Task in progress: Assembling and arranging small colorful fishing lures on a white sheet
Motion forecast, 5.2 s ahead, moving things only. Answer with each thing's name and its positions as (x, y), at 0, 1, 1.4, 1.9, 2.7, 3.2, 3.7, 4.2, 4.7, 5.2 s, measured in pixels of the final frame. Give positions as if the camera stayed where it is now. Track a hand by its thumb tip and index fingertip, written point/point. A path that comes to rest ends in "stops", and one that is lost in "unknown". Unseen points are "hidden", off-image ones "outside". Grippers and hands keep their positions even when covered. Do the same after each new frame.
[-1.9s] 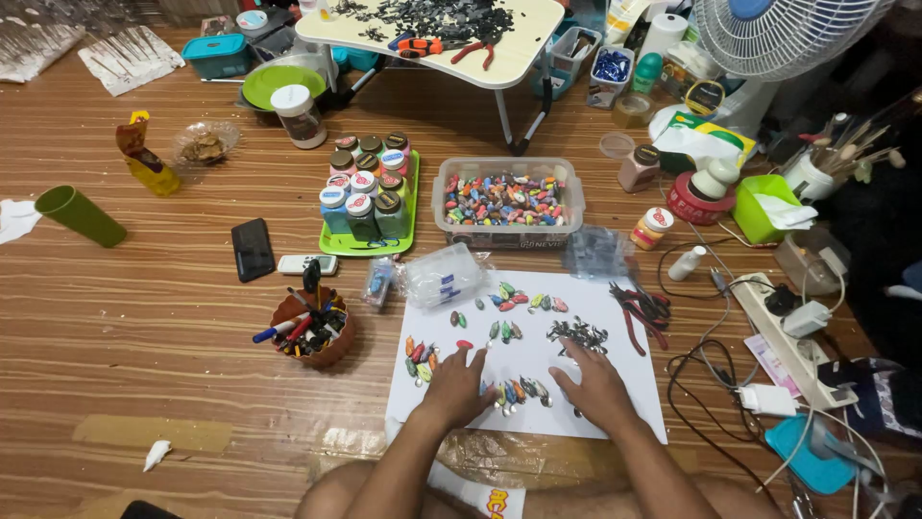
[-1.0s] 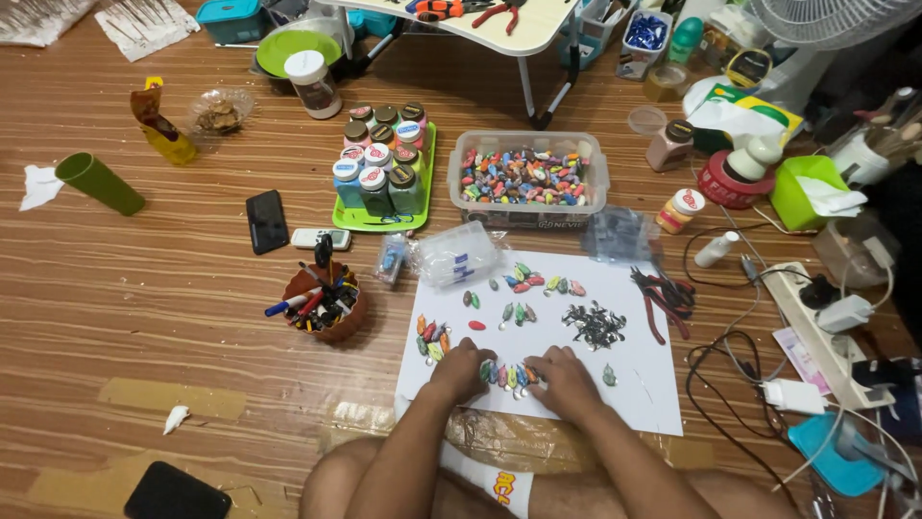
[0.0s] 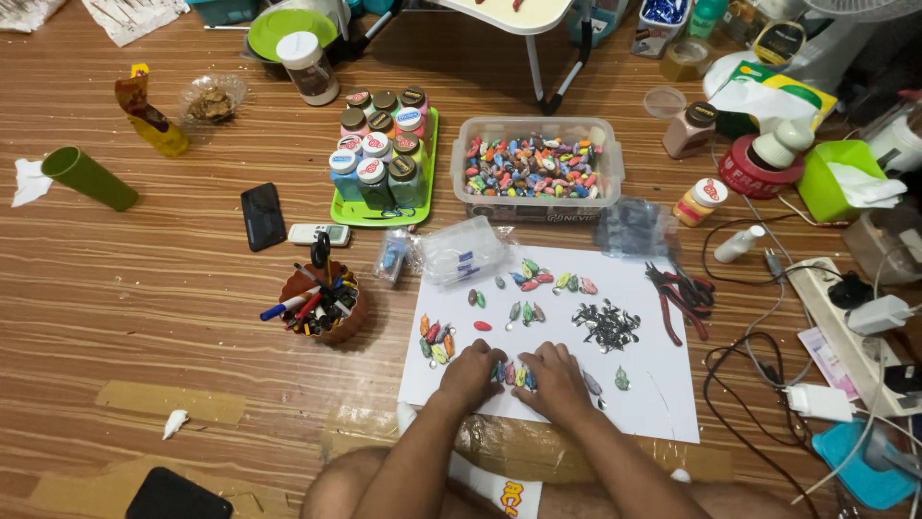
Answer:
clear plastic box in a bag: (462, 252) (462, 252) (462, 252) (462, 252) (462, 252) (462, 252) (462, 252) (455, 241) (453, 228) (457, 231)
bunch of colorful lures: (514, 375) (534, 374) (555, 376) (559, 373) (563, 370) (552, 368) (526, 372) stops
left hand: (498, 390)/(502, 361) (521, 390)/(523, 361) (544, 383)/(545, 370) (548, 384)/(547, 363) (554, 384)/(555, 363) (548, 363)/(544, 347) (486, 293)/(476, 275) (463, 270)/(408, 266) (464, 246)/(413, 240) (495, 289)/(485, 274)
right hand: (515, 391)/(520, 360) (546, 388)/(544, 358) (563, 385)/(554, 367) (569, 395)/(563, 356) (561, 388)/(564, 362) (563, 373)/(564, 347) (571, 330)/(573, 312) (489, 243)/(505, 232) (482, 235)/(491, 221) (546, 273)/(543, 256)

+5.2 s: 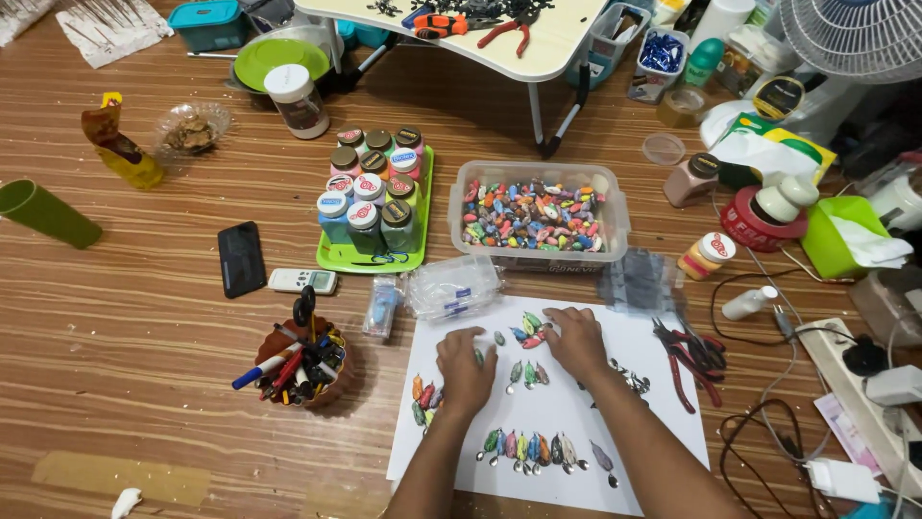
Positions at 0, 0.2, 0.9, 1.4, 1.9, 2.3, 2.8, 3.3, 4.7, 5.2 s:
yellow lure: hidden hidden hidden hidden hidden hidden hidden (569, 334) (555, 321) (557, 323)
left hand: (495, 351)/(484, 334) (500, 353)/(496, 330) (516, 349)/(508, 327) (514, 340)/(521, 327) (526, 349)/(526, 339) (528, 356)/(527, 350) (505, 324)/(509, 316) (495, 325)/(509, 311) (511, 327)/(517, 326) (510, 328)/(516, 327)
right hand: (548, 331)/(544, 313) (533, 340)/(533, 325) (543, 331)/(536, 313) (539, 335)/(533, 318) (567, 338)/(559, 322) (554, 346)/(550, 337) (550, 325)/(549, 317) (568, 348)/(573, 323) (561, 336)/(556, 313) (582, 351)/(585, 328)

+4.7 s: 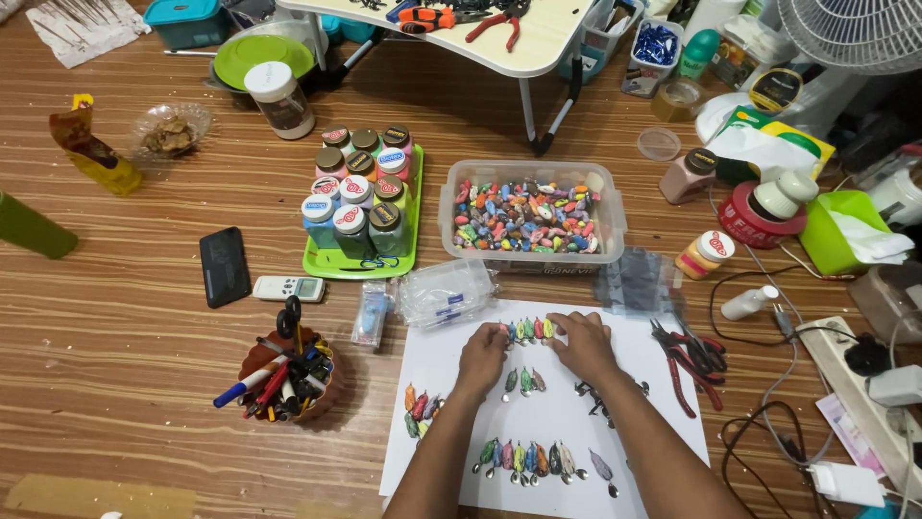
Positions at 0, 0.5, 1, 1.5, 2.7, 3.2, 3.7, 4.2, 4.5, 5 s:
pink lure: hidden hidden hidden (592, 352) (571, 355) (540, 388) (538, 423) stops
gray-green lure: hidden (579, 347) (566, 337) (559, 332) stops
left hand: (502, 335)/(508, 333) (501, 337)/(507, 335) (506, 341)/(511, 340) (507, 347)/(513, 344) (521, 358)/(523, 358) (542, 396)/(542, 381) (495, 397)/(496, 374) (508, 397)/(512, 372) (513, 396)/(513, 369) (519, 396)/(522, 375)
right hand: (554, 343)/(548, 319) (576, 358)/(579, 333) (570, 351)/(568, 329) (605, 343)/(604, 325) (566, 363)/(563, 348) (542, 411)/(537, 381) (553, 413)/(545, 392) (531, 396)/(526, 372) stops

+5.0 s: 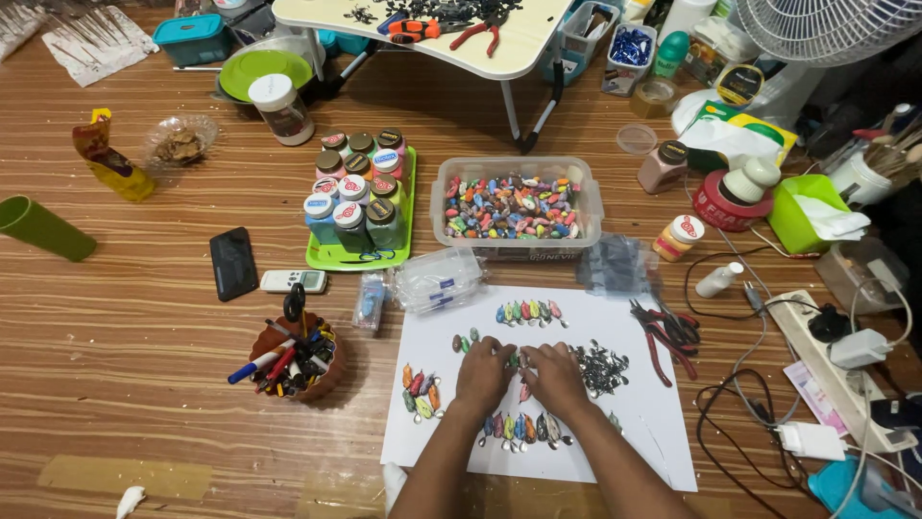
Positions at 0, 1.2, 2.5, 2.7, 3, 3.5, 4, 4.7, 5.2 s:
pink lure: (524, 391) (526, 352) stops
small gray lure body: (474, 334) (474, 334) (469, 326) (464, 317) (470, 336) stops
left hand: (509, 369)/(512, 349) (458, 338)/(459, 326) (470, 343)/(470, 317) (466, 331)/(463, 307) (473, 343)/(470, 330) (480, 348)/(475, 331) (462, 357)/(462, 335) stops
right hand: (525, 374)/(521, 351) (533, 354)/(538, 354) (620, 365)/(614, 351) (603, 359)/(594, 347) (590, 353)/(587, 340) (581, 355)/(574, 340) (575, 364)/(568, 342) (566, 371)/(556, 336) (566, 371)/(559, 335)

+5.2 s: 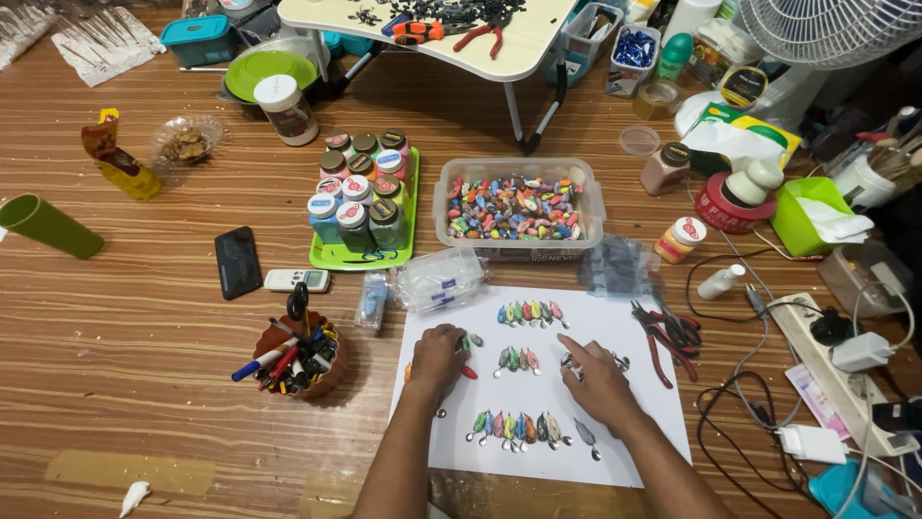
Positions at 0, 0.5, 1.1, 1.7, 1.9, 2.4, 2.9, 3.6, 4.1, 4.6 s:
left hand: (463, 355)/(463, 336) (465, 355)/(463, 335) (464, 355)/(464, 334) (464, 356)/(464, 334) (464, 355)/(464, 334) (457, 346)/(460, 327) (462, 353)/(465, 331) (463, 356)/(468, 332) (449, 372)/(454, 343) (457, 409)/(471, 382)
right hand: (567, 373)/(560, 338) (568, 373)/(563, 338) (569, 373)/(564, 338) (568, 375)/(561, 339) (568, 375)/(561, 339) (569, 375)/(563, 339) (568, 376)/(562, 340) (578, 383)/(571, 348) (598, 401)/(590, 363) (592, 406)/(584, 371)

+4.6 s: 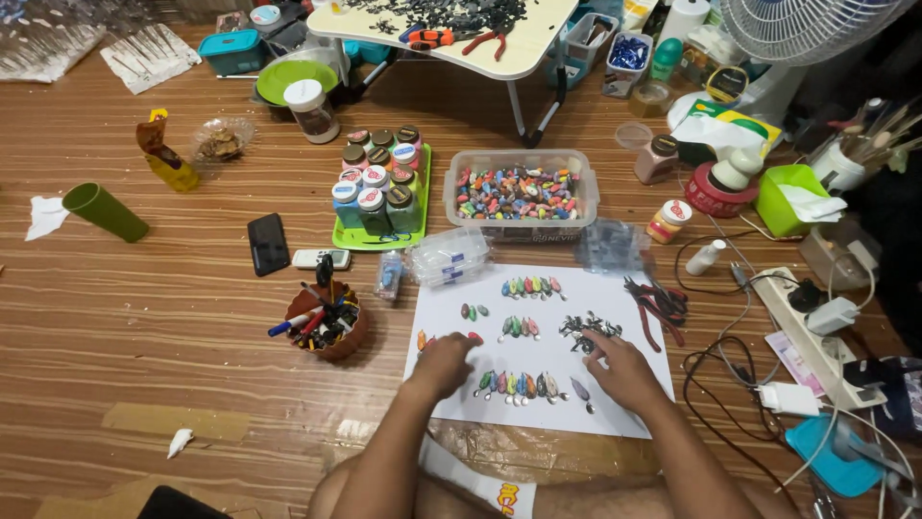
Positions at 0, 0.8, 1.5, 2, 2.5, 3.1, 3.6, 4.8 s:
green speckled lure: (607, 379) (607, 379) (607, 379) (607, 379) (607, 379) (607, 379) (597, 362) (553, 329)
left hand: (466, 370)/(479, 347) (480, 393)/(489, 371) (485, 400)/(487, 373) (469, 358)/(471, 342) (478, 346)/(480, 340) (478, 350)/(481, 337) (514, 338)/(518, 324) (549, 331)/(551, 323)
right hand: (589, 365)/(582, 335) (595, 366)/(587, 336) (574, 380)/(567, 350) (562, 375)/(555, 351) (650, 357)/(645, 365) (634, 377)/(637, 377) (597, 373)/(600, 368) (548, 357)/(555, 335)

